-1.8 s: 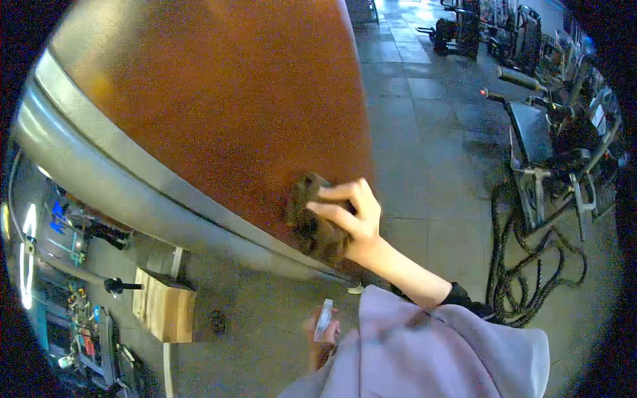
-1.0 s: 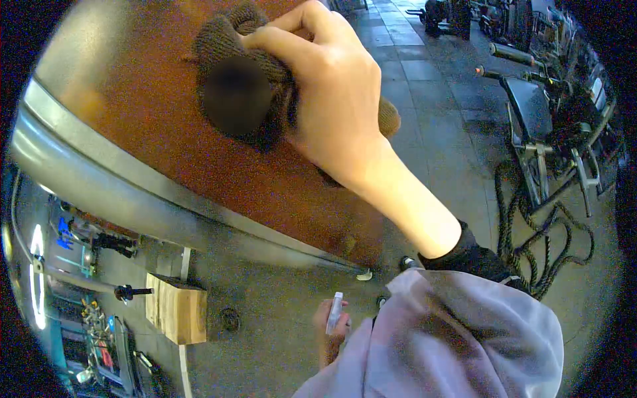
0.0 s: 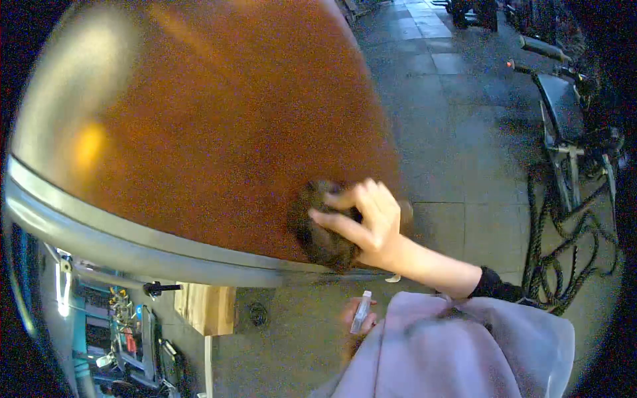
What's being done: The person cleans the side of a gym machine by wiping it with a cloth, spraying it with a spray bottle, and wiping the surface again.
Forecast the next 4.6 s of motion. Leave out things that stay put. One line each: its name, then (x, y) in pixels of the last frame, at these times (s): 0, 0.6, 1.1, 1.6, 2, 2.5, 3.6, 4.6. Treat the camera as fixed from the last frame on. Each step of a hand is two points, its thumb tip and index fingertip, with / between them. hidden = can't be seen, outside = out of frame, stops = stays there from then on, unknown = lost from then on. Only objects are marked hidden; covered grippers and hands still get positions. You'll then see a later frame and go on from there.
dark brown cloth: (320, 225) (320, 241) (348, 224) (303, 91) (339, 246) (384, 155) (436, 194) (389, 108)
clear spray bottle with white nozzle: (362, 313) (363, 312) (373, 307) (374, 308) (366, 313) (372, 312) (429, 189) (434, 187)
left hand: (371, 310)/(370, 302) (365, 308)/(369, 302) (378, 300)/(375, 294) (380, 306)/(378, 298) (372, 310)/(369, 301) (380, 309)/(376, 299) (428, 186)/(421, 182) (429, 180)/(421, 183)
right hand: (332, 223)/(315, 208) (323, 243)/(309, 235) (350, 222)/(337, 215) (312, 102)/(308, 83) (338, 245)/(332, 244) (375, 156)/(379, 152) (428, 185)/(435, 186) (387, 87)/(379, 97)

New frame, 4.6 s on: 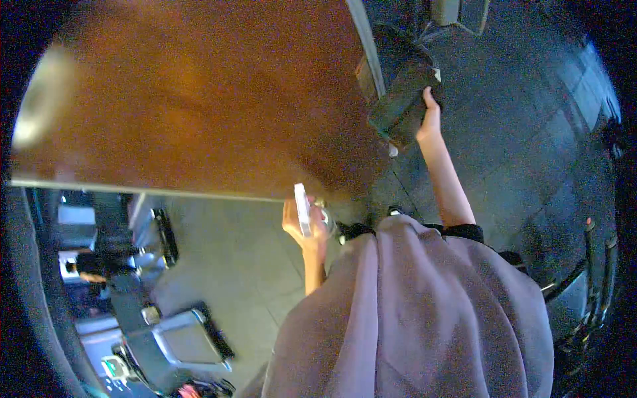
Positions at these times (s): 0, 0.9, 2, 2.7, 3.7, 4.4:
dark brown cloth: (403, 102) (349, 76) (344, 103) (319, 143) (394, 99) (397, 147)
clear spray bottle with white nozzle: (310, 214) (310, 239) (307, 242) (313, 233) (311, 234) (324, 236)
left hand: (312, 206)/(309, 199) (312, 228)/(308, 219) (311, 238)/(306, 229) (316, 228)/(312, 219) (316, 230)/(313, 219) (320, 246)/(326, 218)
right hand: (426, 85)/(409, 83) (336, 85)/(346, 68) (320, 119)/(350, 90) (320, 158)/(312, 155) (412, 88)/(394, 78) (413, 125)/(385, 127)

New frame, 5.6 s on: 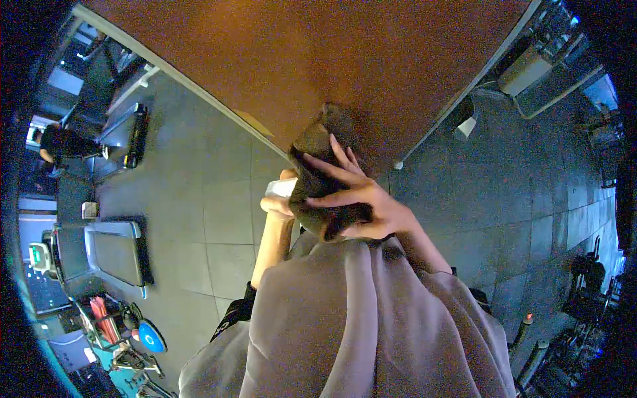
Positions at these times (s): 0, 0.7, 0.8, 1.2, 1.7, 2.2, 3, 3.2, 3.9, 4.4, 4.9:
dark brown cloth: (326, 174) (448, 140) (457, 130) (446, 158) (440, 146) (375, 205) (400, 197) (429, 197) (400, 159) (396, 168) (408, 139)
clear spray bottle with white nozzle: (284, 190) (315, 202) (321, 199) (332, 197) (347, 199) (320, 193) (316, 187) (330, 199) (363, 205) (368, 202) (394, 189)
left hand: (284, 194)/(314, 159) (292, 190)/(318, 180) (303, 183)/(332, 173) (309, 194)/(331, 192) (340, 207)/(357, 205) (302, 203)/(329, 195) (317, 179)/(347, 155) (337, 199)/(364, 177) (357, 216)/(374, 202) (365, 209)/(379, 195) (400, 185)/(411, 168)
right hand: (339, 229)/(308, 201) (478, 91)/(458, 80) (492, 94)/(469, 77) (518, 104)/(500, 92) (458, 92)/(438, 88) (423, 136)/(416, 127) (423, 161)/(408, 168) (431, 178)/(429, 184) (399, 178)/(411, 159) (391, 183)/(408, 156) (397, 165)/(396, 159)

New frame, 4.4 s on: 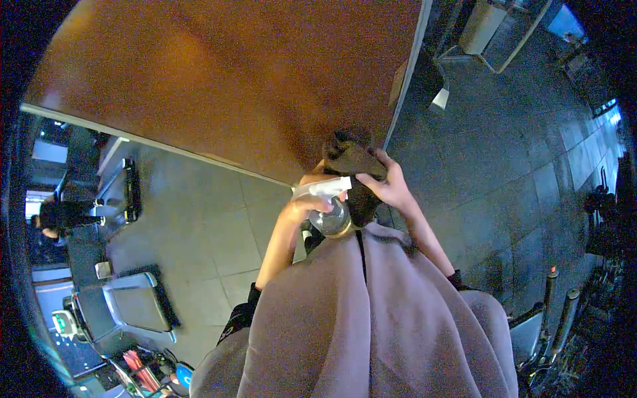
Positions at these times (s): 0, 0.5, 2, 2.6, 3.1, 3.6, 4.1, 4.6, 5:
dark brown cloth: (353, 164) (358, 133) (429, 165) (435, 142) (419, 144) (411, 106) (357, 84) (298, 103) (406, 69)
clear spray bottle with white nozzle: (329, 205) (351, 187) (346, 132) (346, 151) (329, 167) (284, 212) (276, 236) (290, 228) (290, 226)
left hand: (326, 213)/(341, 195) (354, 181)/(364, 161) (353, 130)/(347, 123) (351, 152)/(345, 145) (335, 164)/(328, 157) (288, 204)/(283, 196) (278, 229)/(275, 221) (292, 221)/(290, 211) (294, 221)/(289, 212)
right hand: (355, 180)/(367, 148) (358, 160)/(359, 154) (452, 170)/(438, 160) (450, 144)/(437, 134) (436, 144)/(421, 136) (398, 121)/(417, 107) (341, 113)/(354, 98) (301, 129)/(298, 118) (398, 67)/(420, 58)

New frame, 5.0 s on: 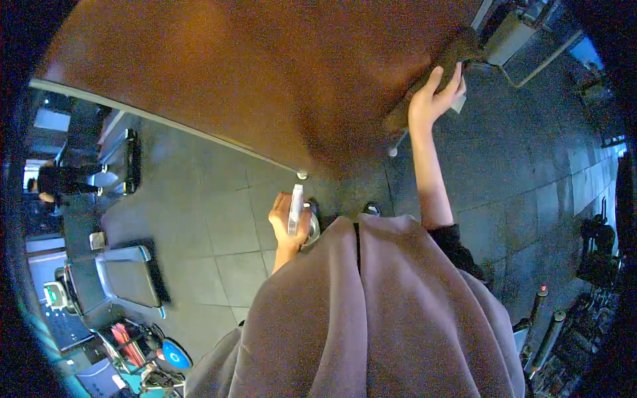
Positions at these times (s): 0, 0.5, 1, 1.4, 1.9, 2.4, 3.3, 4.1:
dark brown cloth: (438, 75) (434, 69) (390, 62) (335, 96) (344, 122) (398, 106) (407, 106) (408, 80)
clear spray bottle with white nozzle: (301, 215) (309, 213) (306, 230) (301, 225) (302, 223) (299, 229) (307, 224) (307, 224)
left hand: (305, 209)/(302, 200) (314, 207)/(314, 200) (310, 224)/(309, 215) (308, 217)/(303, 210) (308, 217)/(306, 210) (306, 227)/(304, 217) (311, 222)/(312, 210) (312, 219)/(312, 209)
right hand: (430, 71)/(453, 66) (416, 67)/(438, 61) (394, 91)/(395, 73) (368, 113)/(355, 103) (373, 128)/(358, 120) (391, 115)/(407, 105) (390, 115)/(413, 109) (391, 90)/(413, 85)

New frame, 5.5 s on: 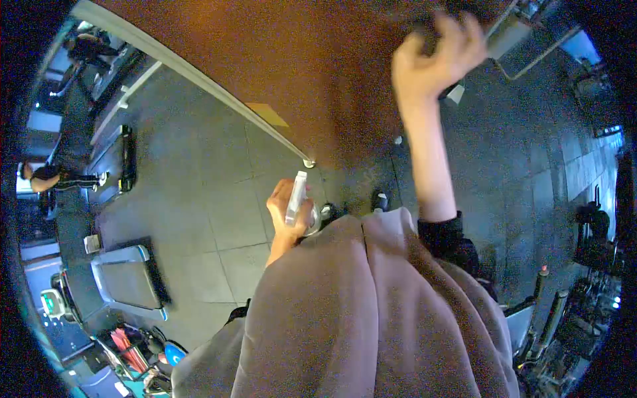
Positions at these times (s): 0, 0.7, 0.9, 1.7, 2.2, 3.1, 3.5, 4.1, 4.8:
dark brown cloth: (426, 25) (352, 103) (409, 129) (488, 80) (351, 64) (348, 118) (328, 80) (411, 29) (429, 57)
clear spray bottle with white nozzle: (301, 203) (302, 181) (333, 171) (336, 157) (359, 197) (354, 210) (321, 213) (320, 207) (315, 208)
left hand: (308, 202)/(307, 190) (309, 178)/(313, 161) (339, 169)/(342, 154) (341, 146)/(332, 136) (360, 187)/(357, 177) (355, 199)/(348, 191) (303, 201)/(285, 186) (308, 200)/(291, 177) (305, 195)/(292, 176)
right hand: (413, 37)/(427, 20) (375, 116)/(369, 107) (405, 135)/(414, 124) (469, 96)/(493, 91) (371, 99)/(361, 78) (323, 145)/(315, 128) (303, 113)/(297, 83) (420, 54)/(439, 44) (441, 66)/(437, 53)

